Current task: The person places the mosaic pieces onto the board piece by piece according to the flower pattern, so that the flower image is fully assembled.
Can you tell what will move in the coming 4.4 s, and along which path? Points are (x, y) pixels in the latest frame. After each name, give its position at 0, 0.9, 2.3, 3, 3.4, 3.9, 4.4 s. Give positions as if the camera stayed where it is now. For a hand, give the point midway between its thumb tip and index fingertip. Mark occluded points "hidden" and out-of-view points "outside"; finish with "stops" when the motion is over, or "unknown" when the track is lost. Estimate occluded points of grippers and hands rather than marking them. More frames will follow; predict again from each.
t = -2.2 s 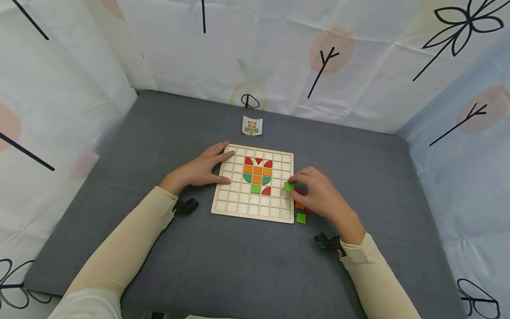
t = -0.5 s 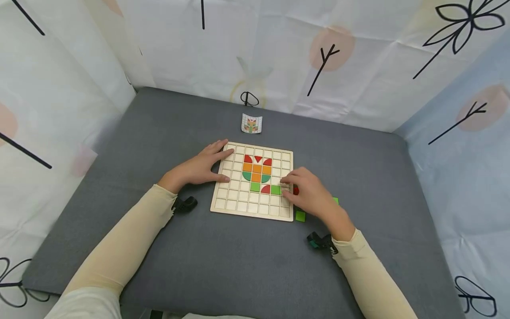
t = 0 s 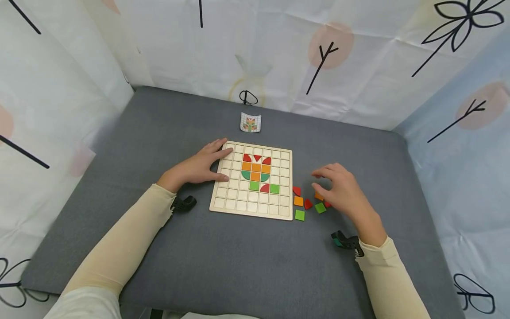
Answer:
red quarter-circle tile: (297, 191) (297, 189) (304, 184) (294, 178) (290, 174) (277, 174) (261, 177)
right hand: (312, 182) (294, 191) (301, 186) (292, 180) (287, 177) (274, 176) (257, 180)

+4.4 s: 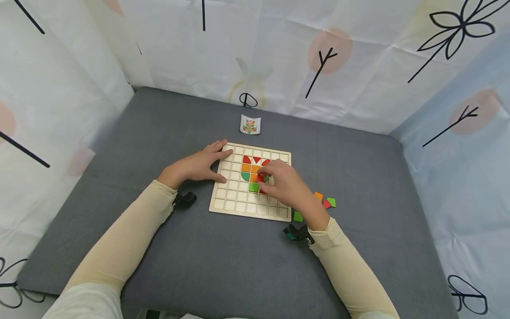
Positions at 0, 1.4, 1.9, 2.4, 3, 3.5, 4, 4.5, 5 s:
red quarter-circle tile: (261, 178) (243, 186) stops
green square tile: (298, 217) (298, 217) (298, 217) (298, 217) (298, 217) (298, 216) (299, 215) (291, 203) (274, 191)
right hand: (256, 182) (250, 185) (288, 178) (304, 191) (303, 215) (298, 220) (299, 218) (290, 207) (272, 195)

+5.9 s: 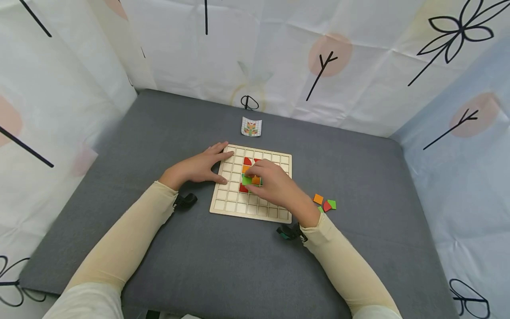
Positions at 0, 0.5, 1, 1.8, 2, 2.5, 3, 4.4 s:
green square tile: (247, 181) (241, 181) (236, 183) stops
right hand: (244, 184) (238, 184) (232, 186) (232, 187) (236, 186) (256, 180) (285, 178) (320, 208)

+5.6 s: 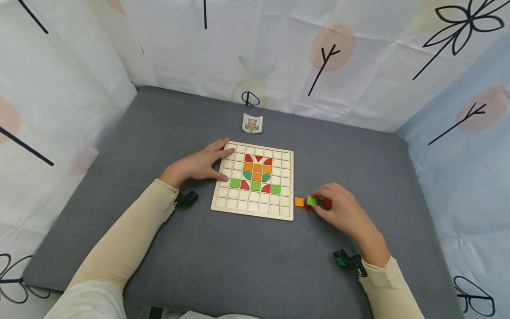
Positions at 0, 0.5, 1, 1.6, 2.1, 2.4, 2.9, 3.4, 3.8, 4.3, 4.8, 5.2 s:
green square tile: (312, 200) (297, 192) (283, 189) (268, 192) (259, 193) (255, 194) stops
right hand: (312, 204) (296, 197) (283, 193) (267, 196) (257, 197) (254, 198) (253, 200) (276, 189) (308, 184) (320, 190) (319, 196) (318, 196)

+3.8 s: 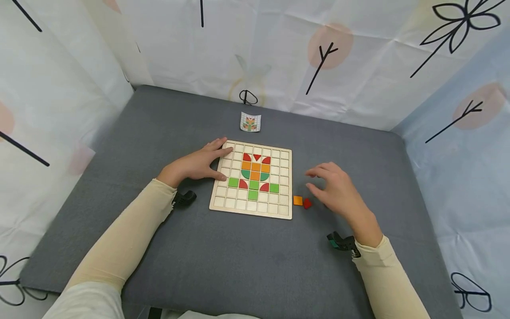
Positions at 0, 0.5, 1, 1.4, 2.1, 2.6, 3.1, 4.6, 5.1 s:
orange square tile: (318, 193) (318, 193) (318, 192) (317, 191) (293, 187) (274, 189) (264, 194) stops
right hand: (306, 183) (319, 188) (318, 195) (316, 194) (291, 190) (272, 193) (262, 197) (307, 201) (310, 205)

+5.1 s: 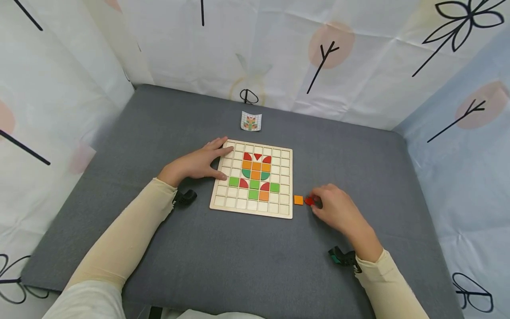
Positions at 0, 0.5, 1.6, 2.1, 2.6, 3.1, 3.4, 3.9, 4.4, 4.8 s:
red quarter-circle tile: (309, 201) (311, 201) (285, 195) (276, 197) stops
orange square tile: (299, 200) (299, 200) (299, 200) (299, 200) (299, 200) (299, 200) (299, 200) (299, 200) (298, 199) (296, 190)
right hand: (311, 205) (307, 205) (282, 199) (273, 200) (273, 199) (272, 199) (282, 194) (308, 192) (296, 202) (293, 193)

